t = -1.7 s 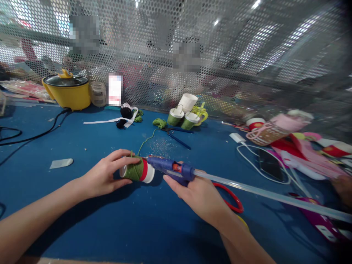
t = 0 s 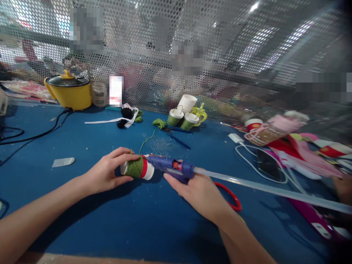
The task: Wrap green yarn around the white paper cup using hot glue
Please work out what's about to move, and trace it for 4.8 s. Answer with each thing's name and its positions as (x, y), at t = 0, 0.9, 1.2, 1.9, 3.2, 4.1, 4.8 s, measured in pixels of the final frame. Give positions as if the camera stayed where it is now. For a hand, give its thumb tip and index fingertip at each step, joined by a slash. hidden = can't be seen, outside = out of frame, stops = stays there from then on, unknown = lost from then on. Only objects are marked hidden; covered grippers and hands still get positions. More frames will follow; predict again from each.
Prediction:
white paper cup with red band and green yarn wrap: (138, 167) (138, 162) (139, 164) (142, 169) (146, 177) (147, 177) (139, 161)
blue hot glue gun: (173, 168) (175, 149) (181, 153) stops
green yarn strand: (148, 138) (148, 138) (148, 138) (146, 149) (146, 149) (146, 148) (148, 138)
left hand: (131, 175)/(140, 158) (133, 171)/(138, 151) (134, 173)/(137, 147) (136, 178)/(137, 150) (136, 190)/(143, 168) (137, 189)/(143, 167) (136, 169)/(131, 154)
right hand: (167, 172)/(168, 180) (175, 151)/(180, 159) (160, 152)/(162, 153) (146, 152)/(146, 149) (145, 157)/(144, 155) (148, 150)/(144, 145) (139, 165)/(140, 148)

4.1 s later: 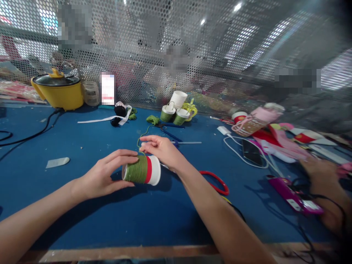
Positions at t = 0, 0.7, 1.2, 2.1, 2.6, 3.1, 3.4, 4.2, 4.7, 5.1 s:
white paper cup with red band and green yarn wrap: (142, 169) (134, 156) (136, 157) (139, 171) (140, 176) (137, 169) (135, 163) stops
blue hot glue gun: (174, 144) (174, 144) (174, 144) (174, 144) (174, 144) (174, 144) (170, 146) (167, 150) stops
green yarn strand: (140, 143) (142, 134) (142, 134) (143, 141) (137, 149) (145, 136) stops
left hand: (133, 181)/(139, 160) (131, 164)/(126, 150) (129, 169)/(130, 149) (132, 181)/(140, 155) (132, 184)/(142, 158) (131, 175)/(138, 157) (127, 169)/(134, 152) (129, 169)/(135, 155) stops
right hand: (143, 145)/(139, 140) (135, 160)/(135, 143) (140, 169)/(137, 144) (151, 134)/(144, 147) (137, 129)/(127, 145) (170, 130)/(170, 138) (176, 154)/(175, 152) (161, 159)/(165, 163) (162, 162)/(163, 166) (162, 161)/(161, 165)

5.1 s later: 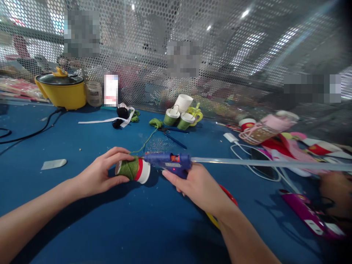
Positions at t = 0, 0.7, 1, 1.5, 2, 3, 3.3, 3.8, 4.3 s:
white paper cup with red band and green yarn wrap: (134, 169) (133, 169) (133, 168) (131, 165) (131, 163) (131, 164) (130, 162) (131, 164) (134, 170)
blue hot glue gun: (171, 162) (171, 165) (171, 167) (170, 170) (167, 173) (168, 167) (166, 172) (169, 167) (169, 164)
left hand: (128, 176)/(134, 160) (129, 176)/(134, 159) (129, 174)/(134, 157) (129, 170)/(131, 154) (129, 167)/(130, 154) (129, 170)/(131, 154) (129, 167)/(129, 152) (129, 172)/(131, 155) (128, 177)/(134, 160)
right hand: (164, 169)/(163, 173) (164, 172)/(163, 175) (165, 174)/(165, 179) (164, 176)/(162, 177) (163, 179)/(160, 180) (164, 174)/(159, 171) (163, 178)/(159, 176) (164, 173)/(160, 172) (163, 171)/(161, 175)

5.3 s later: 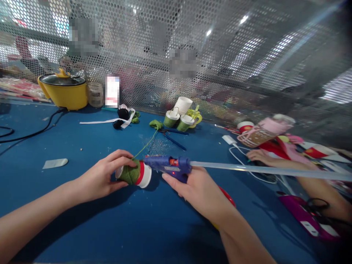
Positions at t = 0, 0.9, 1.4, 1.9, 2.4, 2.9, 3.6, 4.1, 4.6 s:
white paper cup with red band and green yarn wrap: (135, 173) (133, 168) (131, 165) (132, 162) (137, 173) (137, 175) (139, 181) (141, 181) (142, 180)
blue hot glue gun: (169, 165) (171, 172) (174, 164) (173, 150) (179, 153) stops
green yarn strand: (148, 143) (148, 143) (148, 143) (148, 143) (138, 146) (147, 152) (147, 153) (146, 155) (144, 159)
left hand: (127, 178)/(137, 167) (129, 176)/(133, 160) (128, 171)/(131, 156) (127, 170)/(132, 155) (129, 179)/(137, 164) (131, 181)/(137, 161) (132, 189)/(139, 169) (131, 192)/(142, 172) (129, 191)/(142, 176)
right hand: (165, 172)/(163, 177) (166, 179)/(166, 186) (165, 173)/(167, 175) (171, 149)/(178, 159) (130, 144)/(127, 156) (147, 136)/(148, 142) (145, 139)/(148, 144) (141, 147)/(145, 153) (139, 154)/(143, 159)

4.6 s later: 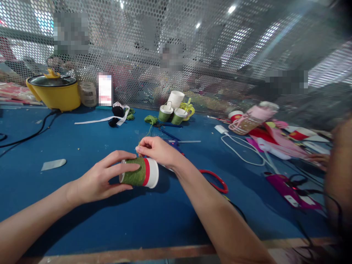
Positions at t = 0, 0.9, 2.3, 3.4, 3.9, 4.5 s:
white paper cup with red band and green yarn wrap: (140, 172) (131, 156) (135, 172) (131, 164) stops
blue hot glue gun: (173, 144) hidden hidden (169, 149) (168, 155) (168, 156)
green yarn strand: (141, 152) (145, 138) (142, 138) (139, 136) stops
left hand: (129, 183)/(140, 168) (127, 165)/(128, 147) (131, 176)/(136, 159) (125, 170)/(131, 156) stops
right hand: (135, 149)/(140, 153) (142, 131)/(142, 139) (148, 124)/(148, 133) (161, 159)/(163, 164) (160, 163)/(168, 171) (160, 165)/(166, 171)

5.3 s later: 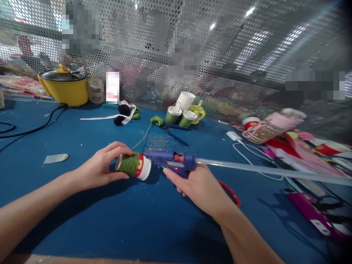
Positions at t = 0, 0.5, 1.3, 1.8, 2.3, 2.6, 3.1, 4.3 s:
right hand: (165, 169)/(170, 183) (165, 169)/(167, 178) (165, 173)/(166, 179) (167, 174)/(166, 179) (166, 173)/(167, 180) (166, 171)/(165, 174) (166, 170)/(166, 177) (167, 172)/(165, 177)

